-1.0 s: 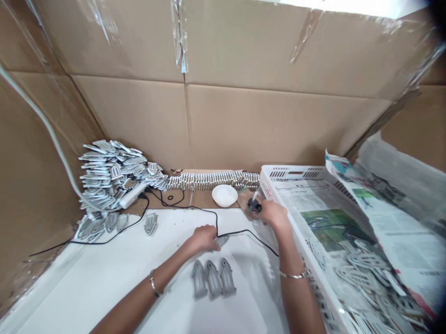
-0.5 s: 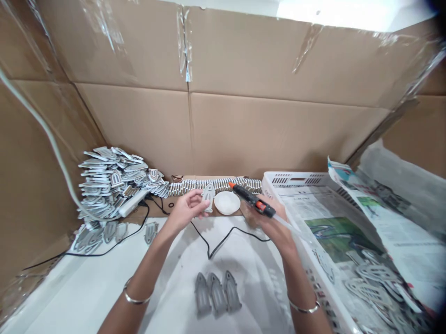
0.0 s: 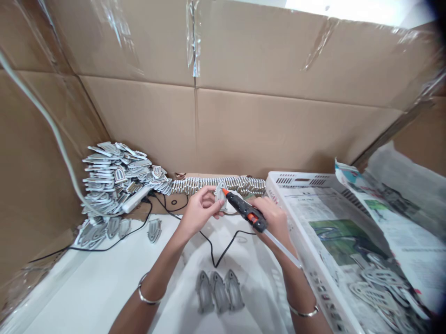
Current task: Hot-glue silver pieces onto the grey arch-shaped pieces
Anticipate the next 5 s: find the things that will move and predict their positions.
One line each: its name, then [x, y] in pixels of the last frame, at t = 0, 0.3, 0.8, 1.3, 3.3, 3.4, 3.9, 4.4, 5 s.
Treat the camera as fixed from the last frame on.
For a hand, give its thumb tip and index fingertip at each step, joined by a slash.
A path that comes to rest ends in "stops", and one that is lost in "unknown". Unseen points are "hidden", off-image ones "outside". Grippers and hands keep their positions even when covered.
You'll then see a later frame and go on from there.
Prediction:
black hot glue gun: [245, 211] [245, 211] [254, 199] [260, 209] [257, 211] [257, 211] [258, 210] [250, 207] [242, 209]
grey arch-shaped piece: [220, 197] [220, 196] [216, 197] [213, 204] [153, 228] [153, 229] hidden hidden hidden
grey arch-shaped piece: [204, 292] [204, 292] [204, 292] [204, 292] [204, 292] [204, 292] [204, 292] [203, 263] [218, 192]
left hand: [227, 200]/[220, 193] [226, 200]/[219, 192] [223, 199]/[214, 193] [220, 198]/[213, 203] [155, 221]/[148, 220] [155, 223]/[148, 223] [207, 253]/[198, 255] [207, 265]/[200, 264] [227, 198]/[219, 192]
right hand: [249, 210]/[248, 213] [250, 208]/[249, 215] [257, 204]/[258, 207] [258, 213]/[262, 214] [256, 218]/[262, 218] [258, 218]/[262, 218] [260, 218]/[265, 214] [249, 210]/[253, 210] [249, 207]/[245, 211]

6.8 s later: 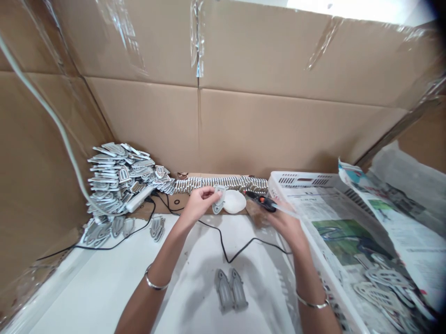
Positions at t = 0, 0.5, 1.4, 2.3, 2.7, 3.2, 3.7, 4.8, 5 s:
black hot glue gun: [261, 200] [251, 209] [249, 209] [266, 206] [264, 206] [263, 211] [265, 206] [246, 206] [245, 207]
grey arch-shaped piece: [219, 200] [223, 202] [224, 202] [155, 224] [155, 227] hidden hidden hidden hidden
grey arch-shaped piece: [224, 289] [224, 289] [224, 289] [224, 289] [224, 289] [224, 289] [217, 287] [224, 197] [224, 197]
left hand: [224, 193]/[221, 199] [226, 197]/[222, 197] [227, 197]/[223, 195] [159, 219]/[151, 219] [156, 218]/[147, 225] [227, 280]/[211, 272] [221, 295]/[214, 275] [230, 203]/[225, 196] [230, 203]/[225, 197]
right hand: [261, 205]/[265, 212] [255, 212]/[258, 219] [255, 207]/[259, 217] [262, 211]/[270, 211] [262, 211]/[268, 211] [268, 220]/[270, 216] [261, 208]/[266, 208] [252, 210]/[250, 213] [251, 210]/[249, 213]

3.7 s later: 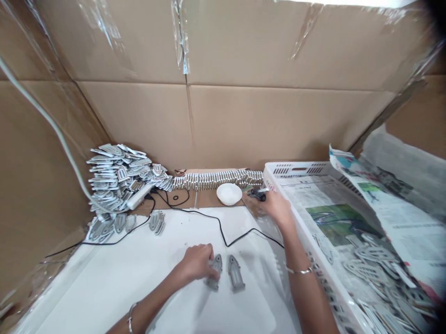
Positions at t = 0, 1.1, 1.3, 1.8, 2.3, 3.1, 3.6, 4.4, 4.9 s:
black hot glue gun: [259, 195] [238, 196] [238, 196] [246, 189] [243, 192] [236, 199] [236, 200] [257, 200] [259, 200]
grey arch-shaped piece: [215, 272] [215, 187] [215, 186] [214, 187] [206, 187] [207, 191] [206, 190] [182, 221] [181, 221]
left hand: [219, 278]/[212, 262] [222, 193]/[218, 188] [222, 193]/[219, 188] [220, 195]/[217, 190] [213, 188]/[210, 191] [216, 190]/[215, 191] [216, 190]/[215, 193] [183, 220]/[184, 213] [245, 273]/[232, 263]
right hand: [255, 197]/[261, 198] [245, 199]/[243, 202] [243, 199]/[242, 202] [248, 194]/[249, 198] unknown

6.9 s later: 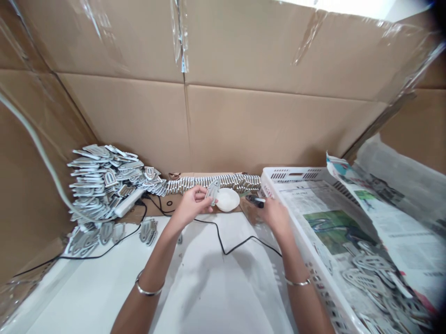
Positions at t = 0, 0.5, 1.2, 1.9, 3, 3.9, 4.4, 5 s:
black hot glue gun: [256, 201] [248, 198] [239, 208] [256, 202] [251, 212] [248, 216] [233, 223] hidden
grey arch-shaped piece: [213, 192] [212, 201] [215, 204] [209, 201] [195, 231] [195, 235] stops
left hand: [218, 197]/[208, 196] [214, 194]/[207, 202] [216, 197]/[213, 203] [211, 198]/[209, 194] [194, 250]/[199, 247] [143, 252]/[147, 233] [135, 228]/[130, 223] [156, 230]/[152, 225]
right hand: [256, 204]/[259, 205] [250, 202]/[253, 210] [242, 209]/[242, 213] [252, 203]/[257, 206] [253, 219]/[256, 215] [252, 225]/[254, 215] [228, 217]/[228, 208] [219, 221]/[219, 213]

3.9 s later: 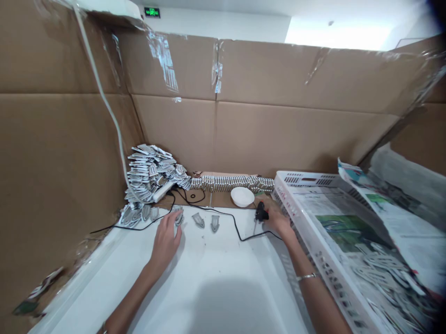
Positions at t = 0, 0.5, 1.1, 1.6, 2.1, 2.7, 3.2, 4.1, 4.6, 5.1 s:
black hot glue gun: [261, 212] [249, 213] hidden hidden [254, 210] stops
small stack of grey arch pieces: [178, 217] [178, 217] [182, 221] [185, 225] [184, 229] stops
left hand: [179, 224]/[181, 212] [171, 208]/[165, 206] [183, 215]/[179, 212] [182, 231]/[186, 225] [180, 233]/[182, 227] [185, 232]/[185, 226] [183, 234]/[183, 228] stops
right hand: [266, 220]/[267, 212] [245, 207]/[245, 201] [238, 208]/[238, 203] [244, 204]/[242, 200] [247, 204]/[245, 199] [248, 204]/[246, 200] [249, 203]/[247, 201] stops

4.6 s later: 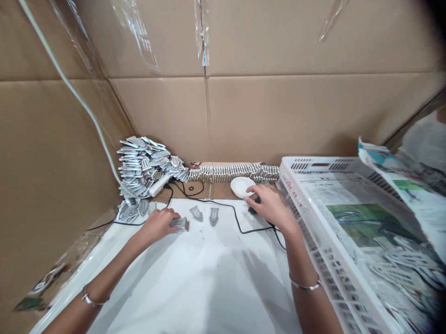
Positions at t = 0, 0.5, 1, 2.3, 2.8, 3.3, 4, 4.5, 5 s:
small stack of grey arch pieces: [180, 224] [180, 224] [181, 224] [182, 225] [183, 225] [183, 224] [183, 225] [189, 228] [191, 209]
left hand: [178, 227]/[179, 221] [177, 229]/[180, 221] [176, 228]/[179, 223] [178, 229]/[179, 223] [179, 229]/[181, 225] [178, 229]/[181, 224] [179, 229]/[182, 224] [184, 231]/[189, 228] [181, 221]/[190, 208]
right hand: [249, 197]/[247, 195] [249, 197]/[247, 195] [249, 198]/[247, 195] [249, 198]/[247, 195] [249, 197]/[247, 195] [249, 198]/[247, 195] [233, 204]/[232, 202] [185, 231]/[193, 212] [181, 217]/[191, 202]

